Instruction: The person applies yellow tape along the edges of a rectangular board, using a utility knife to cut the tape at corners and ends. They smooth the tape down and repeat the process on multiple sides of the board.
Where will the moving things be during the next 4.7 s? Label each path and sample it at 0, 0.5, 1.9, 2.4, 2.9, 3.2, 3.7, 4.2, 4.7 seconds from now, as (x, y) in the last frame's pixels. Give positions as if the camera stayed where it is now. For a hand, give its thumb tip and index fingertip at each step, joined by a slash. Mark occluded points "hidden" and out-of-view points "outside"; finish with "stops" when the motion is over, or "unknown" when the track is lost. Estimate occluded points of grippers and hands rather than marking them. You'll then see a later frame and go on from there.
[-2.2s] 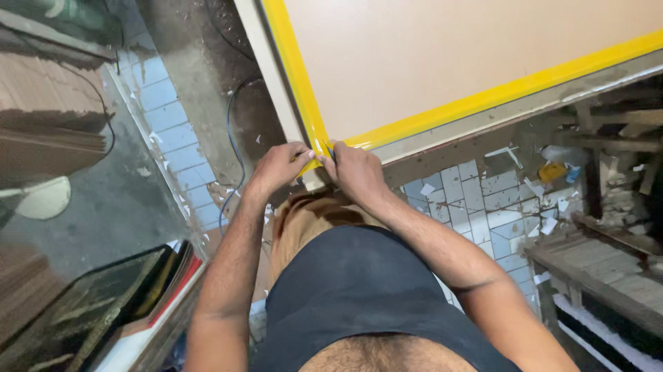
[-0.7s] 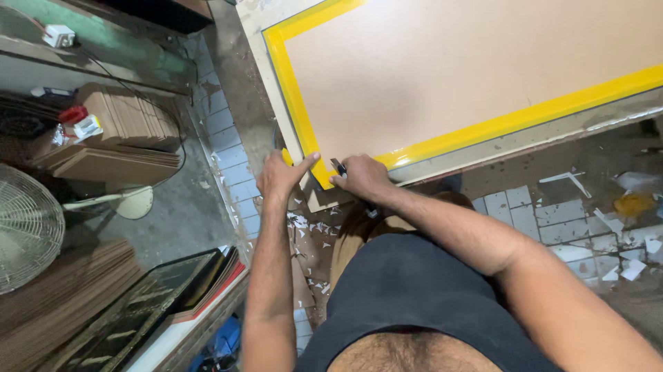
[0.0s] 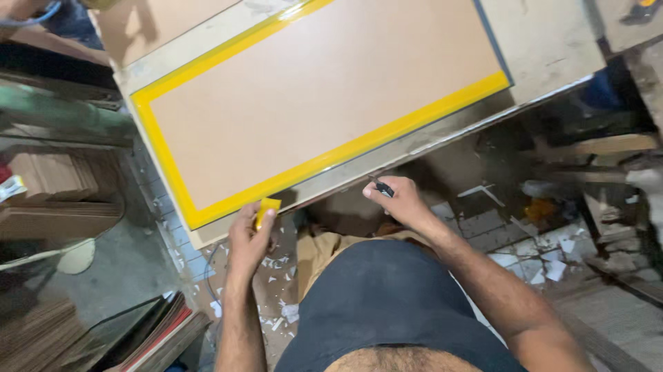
yellow tape roll: (265, 213) (462, 179) (554, 136) (544, 142) (554, 130) (556, 122) (559, 128) (556, 123) (567, 122)
black utility knife: (383, 188) (501, 170) outside outside outside (551, 72) (550, 104) (560, 100) (580, 57)
left hand: (271, 214)/(271, 209) (477, 180)/(468, 171) (562, 118)/(554, 126) (548, 124)/(546, 128) (559, 111)/(557, 125) (555, 107)/(555, 123) (540, 114)/(541, 120) (538, 106)/(538, 116) (568, 120)/(555, 123)
right hand: (364, 191)/(368, 193) (475, 170)/(481, 165) outside outside outside (546, 80)/(566, 69) (570, 104)/(578, 92) (577, 98)/(583, 86) (590, 75)/(590, 44)

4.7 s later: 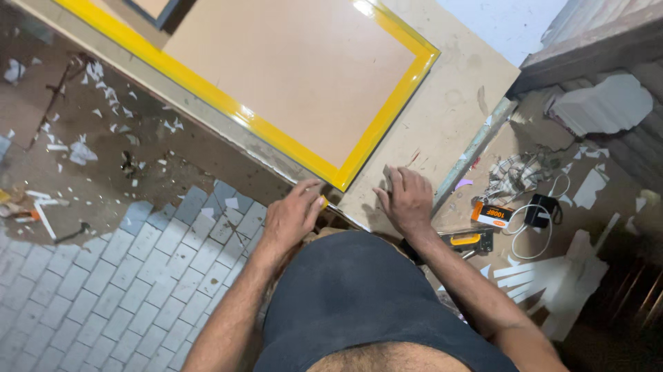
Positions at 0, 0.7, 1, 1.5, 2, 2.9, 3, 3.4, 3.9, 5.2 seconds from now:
yellow tape roll: (322, 203) (332, 219) (328, 210) (164, 83) outside outside outside outside outside outside
black utility knife: (388, 181) (462, 178) stops
black-framed rectangular board: (155, 8) (155, 8) (155, 8) (155, 8) outside outside outside (309, 33) (309, 29) outside
left hand: (321, 202)/(318, 197) (335, 211)/(331, 209) (334, 199)/(331, 196) (142, 67)/(140, 58) outside outside outside outside (12, 0)/outside outside
right hand: (371, 192)/(389, 173) (384, 101)/(415, 54) (351, 212)/(369, 168) (357, 166)/(376, 149) (343, 154)/(382, 147) (392, 171)/(405, 166) (400, 183)/(414, 178) (385, 194)/(416, 182) (393, 201)/(418, 187) (392, 187)/(403, 177)

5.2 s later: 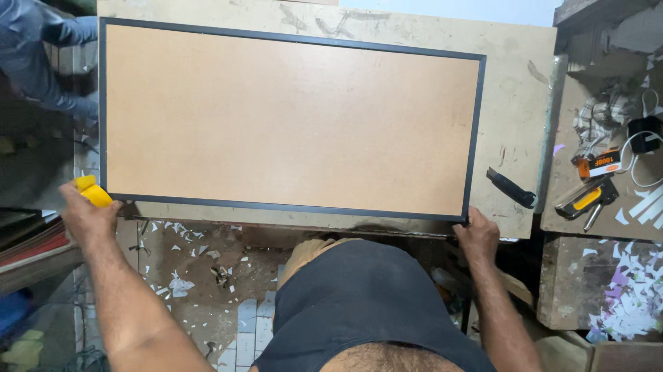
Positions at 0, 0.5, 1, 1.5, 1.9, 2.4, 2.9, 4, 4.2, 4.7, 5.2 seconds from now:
yellow tape roll: (95, 194) (108, 222) (366, 230) (483, 246) (447, 254) (440, 251) (442, 249) (444, 237) (442, 237) (445, 224) (441, 221)
black-framed rectangular board: (290, 120) (292, 126) (402, 153) stops
left hand: (119, 203)/(81, 186) (135, 222)/(93, 217) (371, 226)/(370, 219) (501, 245)/(491, 233) (465, 240)/(448, 228) (443, 237)/(438, 241) (443, 234)/(442, 239) (446, 224)/(442, 232) (446, 223)/(441, 230) (448, 210)/(443, 216) (435, 201)/(436, 213)
right hand: (455, 221)/(462, 208) (457, 221)/(465, 207) (485, 206)/(488, 190) (504, 238)/(502, 231) (529, 103)/(533, 107) (485, 69)/(490, 66) (486, 74)/(491, 69) (476, 248)/(449, 213) (493, 151)/(483, 106) (465, 239)/(447, 200) (493, 190)/(494, 183)

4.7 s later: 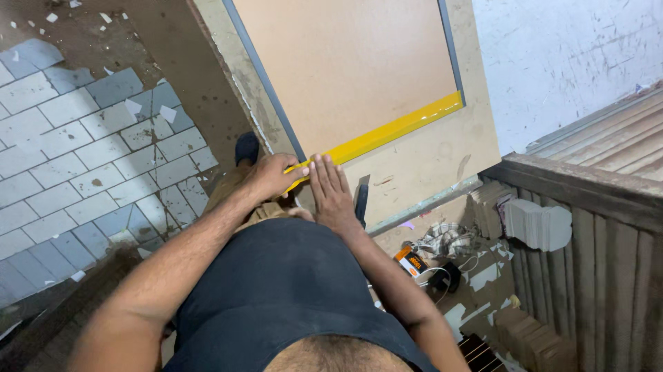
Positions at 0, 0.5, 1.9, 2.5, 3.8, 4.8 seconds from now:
yellow tape roll: (293, 178) (292, 173) (314, 153) (299, 139) (229, 58) outside
black utility knife: (362, 202) (360, 189) (335, 148) (367, 155) (390, 30) (390, 30)
left hand: (308, 169)/(298, 171) (305, 153)/(295, 164) (313, 151)/(308, 151) (312, 144)/(307, 139) (240, 89)/(253, 73) (189, 3)/outside
right hand: (298, 203)/(316, 160) (354, 184)/(358, 180) (323, 151)/(342, 149) (342, 150)/(361, 154) (338, 199)/(337, 203) (346, 202)/(349, 206)

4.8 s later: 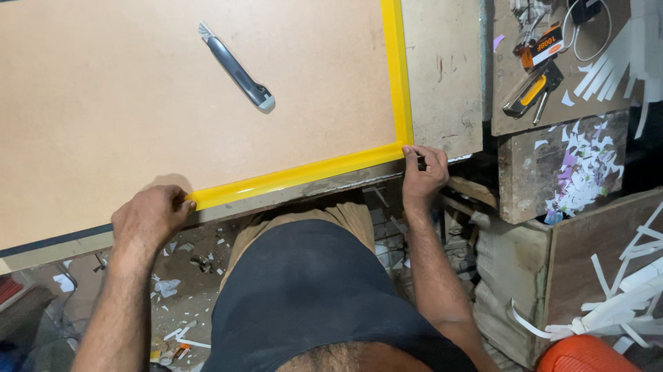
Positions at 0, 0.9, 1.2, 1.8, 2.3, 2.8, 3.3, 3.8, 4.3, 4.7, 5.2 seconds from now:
yellow tape roll: (184, 204) (182, 193) (193, 189) (107, 231) (34, 246) (29, 243) (29, 237) (32, 225) (16, 234) (13, 234) (3, 240)
left hand: (194, 204)/(183, 199) (189, 201)/(176, 193) (200, 194)/(188, 185) (126, 241)/(129, 199) (57, 251)/(56, 236) (51, 244)/(50, 241) (50, 236)/(50, 238) (53, 223)/(51, 228) (28, 206)/(27, 219) (33, 212)/(28, 223) (26, 220)/(25, 227)
right hand: (408, 149)/(414, 148) (388, 172)/(398, 140) (346, 179)/(355, 145) (380, 156)/(391, 123) (383, 145)/(391, 116) (369, 151)/(382, 116) (365, 153)/(383, 113) (211, 196)/(194, 171) (55, 235)/(26, 217) (131, 216)/(128, 181) (336, 133)/(358, 104)

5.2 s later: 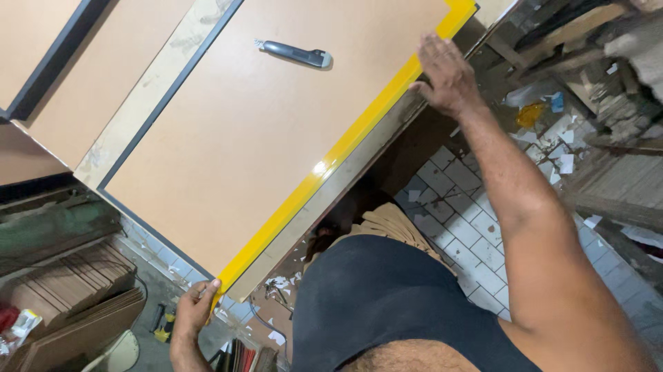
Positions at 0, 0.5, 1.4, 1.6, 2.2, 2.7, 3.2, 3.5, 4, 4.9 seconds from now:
yellow tape roll: (210, 302) (234, 302) (279, 264) (279, 264) (285, 260) (265, 258) (203, 198) (213, 130) (124, 146) (134, 118)
black utility knife: (295, 54) (295, 54) (270, 283) (272, 283) (277, 248) (281, 234) (264, 151) (270, 141) (277, 131) (277, 131)
left hand: (216, 282)/(218, 288) (239, 286)/(235, 289) (277, 257)/(276, 260) (277, 255)/(276, 258) (282, 252)/(283, 259) (266, 266)/(263, 263) (208, 186)/(207, 177) (222, 120)/(204, 91) (144, 129)/(149, 132) (144, 91)/(145, 106)
right hand: (410, 86)/(420, 43) (337, 87)/(343, 41) (289, 270)/(304, 259) (289, 275)/(303, 264) (277, 257)/(295, 238) (280, 254)/(287, 231) (241, 171)/(244, 148) (224, 115)/(228, 106) outside outside

